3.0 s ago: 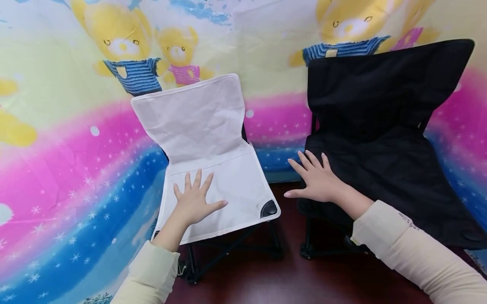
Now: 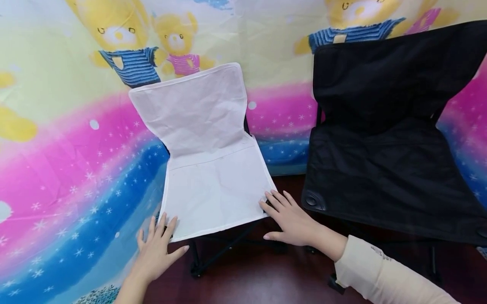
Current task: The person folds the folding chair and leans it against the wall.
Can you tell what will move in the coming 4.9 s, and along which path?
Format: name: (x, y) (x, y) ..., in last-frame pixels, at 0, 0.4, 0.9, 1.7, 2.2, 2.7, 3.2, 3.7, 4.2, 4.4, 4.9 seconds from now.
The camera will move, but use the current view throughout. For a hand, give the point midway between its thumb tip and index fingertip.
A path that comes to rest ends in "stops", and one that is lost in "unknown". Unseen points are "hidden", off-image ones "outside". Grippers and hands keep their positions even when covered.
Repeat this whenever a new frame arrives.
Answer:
left hand: (184, 232) (179, 234) (175, 235) (167, 234) (167, 234) (168, 230) (169, 224) (171, 218) (175, 212) stops
right hand: (264, 220) (268, 217) (275, 212) (277, 209) (277, 206) (274, 204) (271, 202) (269, 199) (266, 196) stops

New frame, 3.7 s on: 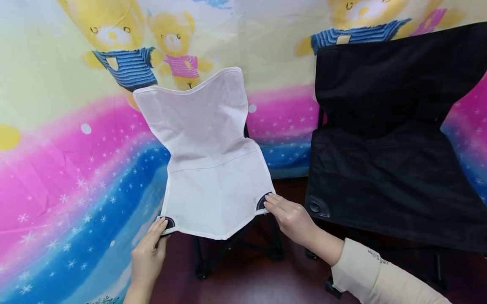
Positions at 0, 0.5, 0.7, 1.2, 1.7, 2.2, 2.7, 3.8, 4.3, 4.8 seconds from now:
white folding chair: (213, 164) (214, 164) (214, 165) (215, 165) (217, 166) (219, 166) (222, 168) (224, 167) stops
left hand: (169, 227) (173, 220) (172, 219) (174, 217) (177, 214) (180, 211) (184, 209) (190, 203) (192, 199) (195, 198)

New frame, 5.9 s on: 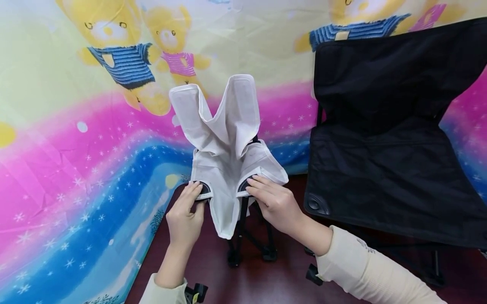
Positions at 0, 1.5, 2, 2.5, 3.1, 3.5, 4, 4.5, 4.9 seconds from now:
left hand: (204, 190) (211, 185) (213, 185) (215, 184) (218, 183) (221, 182) stops
right hand: (254, 191) (249, 187) (248, 186) stops

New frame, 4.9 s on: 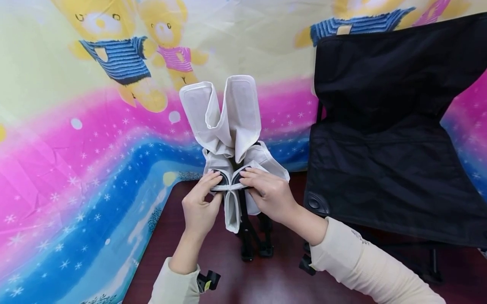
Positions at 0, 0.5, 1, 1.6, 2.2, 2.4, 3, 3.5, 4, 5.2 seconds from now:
left hand: (222, 182) (221, 183) (220, 185) (212, 185) (214, 204) (217, 211) (226, 224) (233, 230) (238, 234) (240, 229)
right hand: (245, 183) (247, 186) (251, 188) (261, 192) (261, 208) (263, 211) (266, 218) stops

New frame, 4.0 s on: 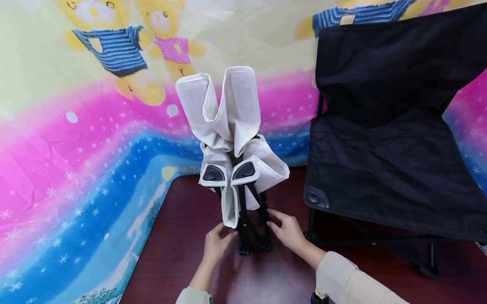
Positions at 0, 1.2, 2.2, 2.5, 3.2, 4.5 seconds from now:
white folding chair: (232, 157) (232, 157) (232, 156) (232, 154) (233, 149) (233, 142)
left hand: (237, 230) (239, 224) (240, 221) (240, 219) (240, 213) (241, 204)
right hand: (270, 217) (267, 215) (267, 216) (267, 215) (266, 207) (265, 197)

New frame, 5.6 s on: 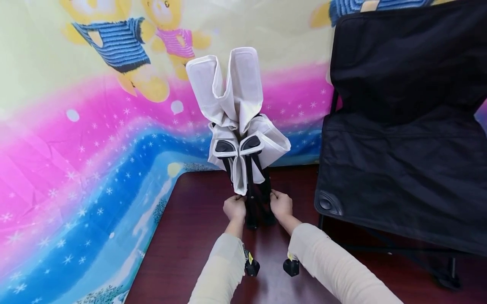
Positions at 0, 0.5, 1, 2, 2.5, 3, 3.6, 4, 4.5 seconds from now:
white folding chair: (239, 134) (238, 132) (239, 129) (239, 126) stops
left hand: (247, 196) (248, 193) (248, 190) (245, 186) stops

